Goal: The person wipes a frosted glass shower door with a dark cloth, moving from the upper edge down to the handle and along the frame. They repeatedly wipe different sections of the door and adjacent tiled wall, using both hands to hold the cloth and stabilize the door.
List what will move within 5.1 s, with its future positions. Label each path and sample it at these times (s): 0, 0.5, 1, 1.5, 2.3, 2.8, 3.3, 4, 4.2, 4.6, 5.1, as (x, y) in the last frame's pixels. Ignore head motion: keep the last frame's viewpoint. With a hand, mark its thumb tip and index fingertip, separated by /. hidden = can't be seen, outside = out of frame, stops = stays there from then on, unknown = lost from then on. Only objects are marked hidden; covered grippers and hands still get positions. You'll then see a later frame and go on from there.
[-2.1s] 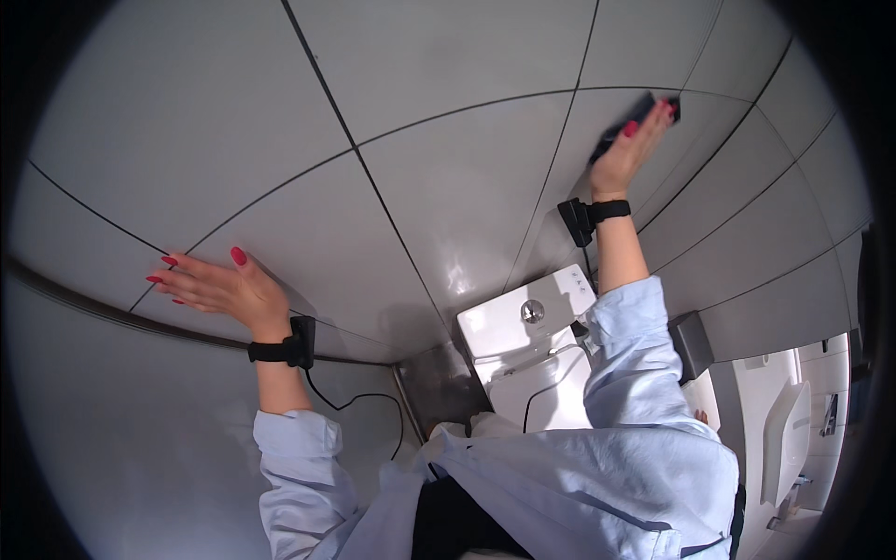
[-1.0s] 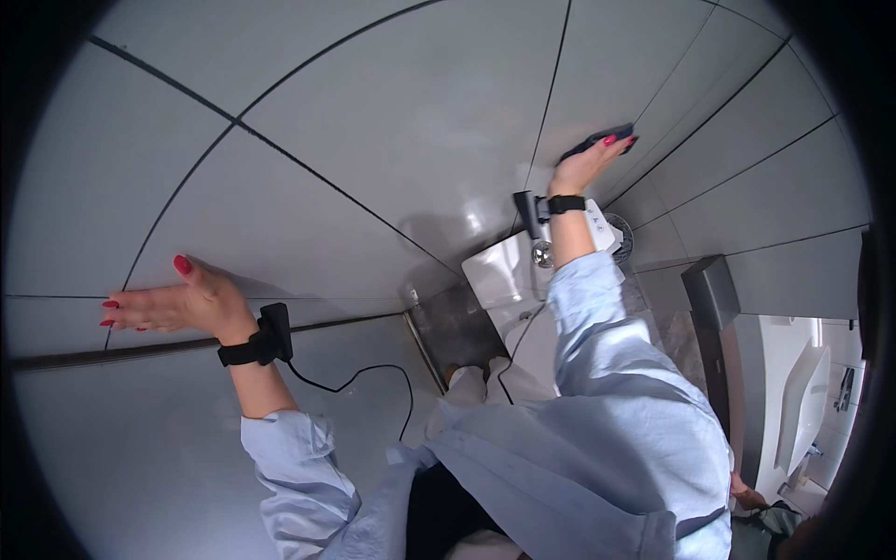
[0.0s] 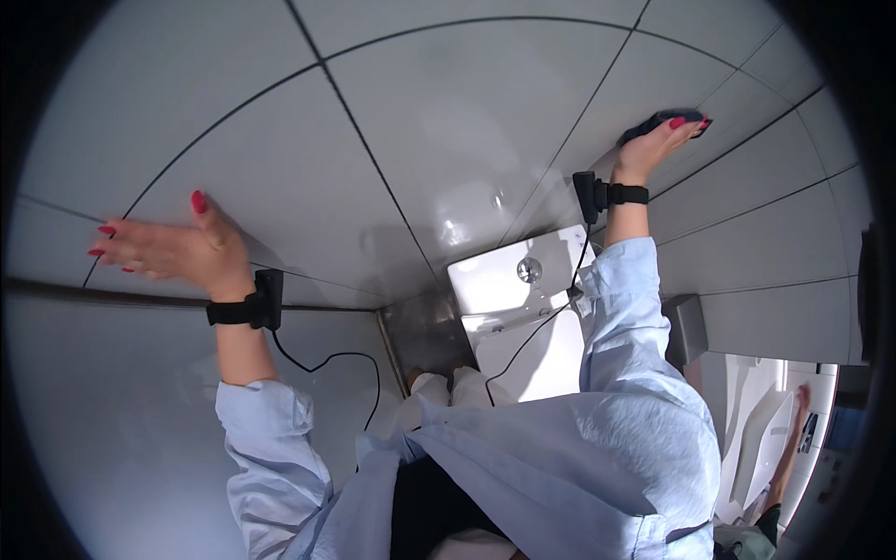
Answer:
dark navy cloth: (661, 123) (338, 175) outside (284, 242) (214, 236) (428, 153) (527, 258) (403, 318) (411, 320) (391, 340) (371, 409)
left hand: (211, 189)/(108, 221) (229, 171)/(123, 198) (207, 275)/(176, 252) (228, 323)/(253, 346) (239, 379)/(238, 370) unknown
right hand: (664, 117)/(700, 121) (358, 208)/(318, 191) unknown

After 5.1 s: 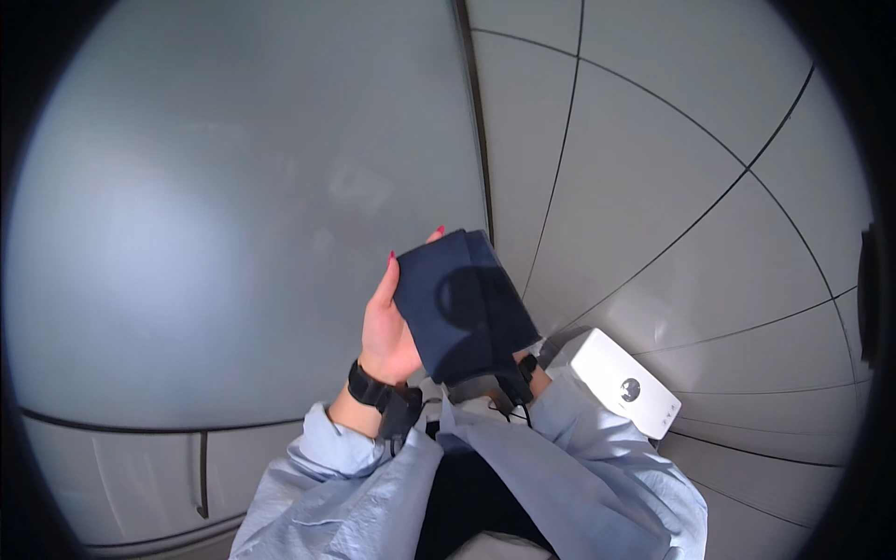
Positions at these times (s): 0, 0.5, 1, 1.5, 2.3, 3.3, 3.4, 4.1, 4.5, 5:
dark navy cloth: (463, 305) (469, 329) (314, 298) (356, 316) (304, 430) (294, 369) (296, 367) (287, 398) (305, 320) (244, 258)
frosted glass shower door with bar handle: (161, 483) (161, 483) (114, 433) (149, 377) (189, 410) (202, 450) (202, 449) (203, 417) (176, 399) (165, 387)
left hand: (391, 257)/(442, 236) (463, 362)/(467, 311) (246, 415)/(231, 413) (264, 414)/(251, 420) (276, 415)/(273, 424) (294, 469)/(291, 476) (295, 469)/(292, 475) (290, 466)/(287, 470) (294, 411)/(291, 422) (291, 399)/(290, 413)
right hand: (499, 302)/(461, 294) (504, 305)/(454, 311) (308, 322)/(285, 237) (349, 346)/(321, 330) (304, 438)/(293, 432) (297, 371)/(285, 360) (299, 369)/(287, 358) (292, 401)/(278, 400) (305, 316)/(295, 300) (236, 240)/(231, 250)

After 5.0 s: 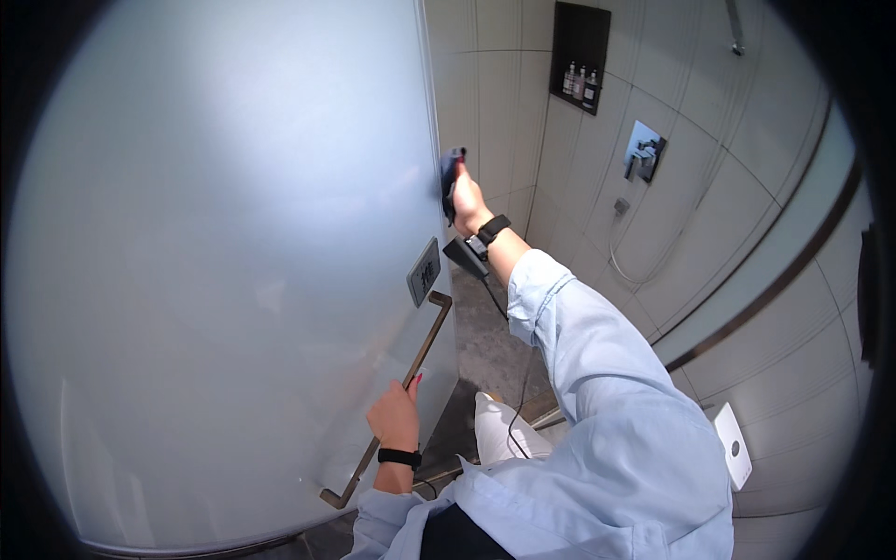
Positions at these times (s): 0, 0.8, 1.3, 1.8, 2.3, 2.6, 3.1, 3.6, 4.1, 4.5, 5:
dark navy cloth: (451, 182) (390, 171) (412, 257) (361, 152) (417, 290) (438, 312) (415, 331) (439, 370) (411, 407) (445, 374) (334, 473)
frosted glass shower door with bar handle: (245, 280) (261, 369) (282, 374) (284, 381) (303, 388) (336, 150) (366, 189) (415, 247) (423, 246) (407, 288) (416, 394)
left hand: (416, 380)/(399, 399) (436, 410)/(428, 432) (443, 406)/(435, 430) (441, 401)/(434, 427) (404, 247)/(393, 261) (362, 183)/(355, 140) (392, 202)/(386, 159) (437, 226)/(462, 238) (459, 210)/(475, 239) (469, 208)/(498, 241) (489, 195)/(530, 219)
right hand: (462, 156)/(432, 165) (394, 160)/(367, 188) (403, 247)/(406, 266) (362, 143)/(341, 163) (418, 288)/(403, 293) (439, 309)/(423, 317) (417, 320)/(401, 342) (442, 362)/(431, 377) (416, 397)/(406, 414) (441, 378)/(440, 383) (328, 472)/(318, 484)

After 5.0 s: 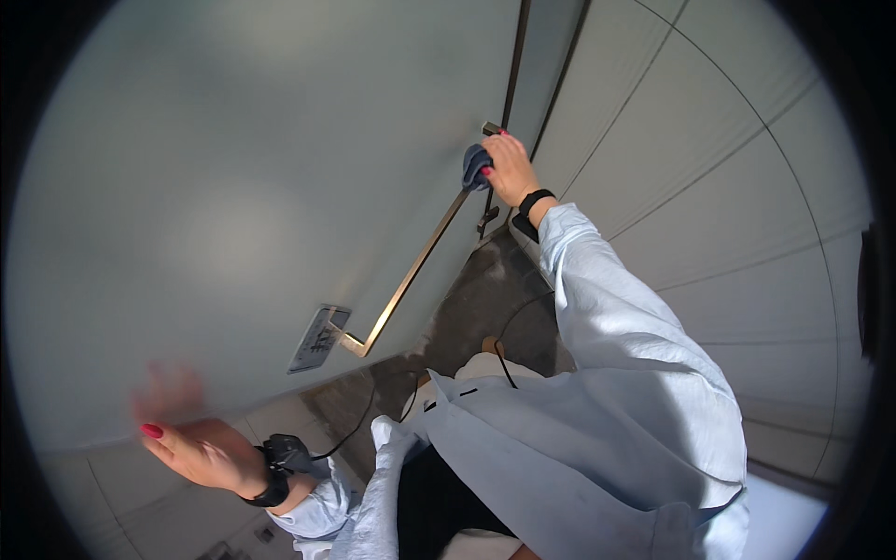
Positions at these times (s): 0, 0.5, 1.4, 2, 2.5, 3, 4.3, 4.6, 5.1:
dark navy cloth: (476, 167) (344, 341) (412, 263) (500, 161) (408, 268) (496, 168) (516, 144) (520, 153) (515, 173)
frosted glass shower door with bar handle: (273, 189) (272, 171) (222, 221) (211, 197) (281, 182) (284, 196) (306, 187) (304, 185) (308, 180)
left hand: (148, 427)/(129, 375) (123, 414)/(112, 375) (105, 401)/(105, 357) (114, 392)/(126, 364) (345, 379)/(305, 372) (408, 346)/(398, 303) (409, 310)/(393, 286) (407, 311)/(395, 292) (405, 316)/(395, 298)
right hand: (483, 164)/(485, 144) (361, 354)/(355, 315) (397, 316)/(389, 291) (500, 177)/(494, 157) (406, 296)/(395, 286) (493, 174)/(490, 158) (513, 127)/(523, 119) (511, 127)/(523, 128) (533, 134)/(514, 146)

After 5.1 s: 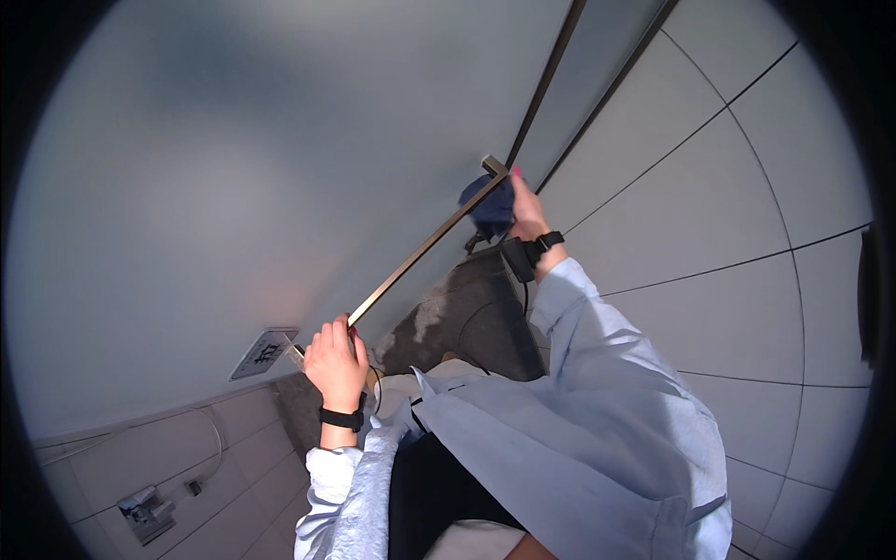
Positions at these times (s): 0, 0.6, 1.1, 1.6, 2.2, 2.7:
dark navy cloth: (489, 204) (518, 169) outside hidden outside hidden
frosted glass shower door with bar handle: (280, 189) (260, 140) (228, 56) (238, 62) (223, 87) (217, 77)
left hand: (353, 334)/(345, 317) (355, 329)/(345, 330) (365, 314)/(350, 327) stops
right hand: (515, 169)/(494, 177) (520, 144)/(533, 148) outside unknown

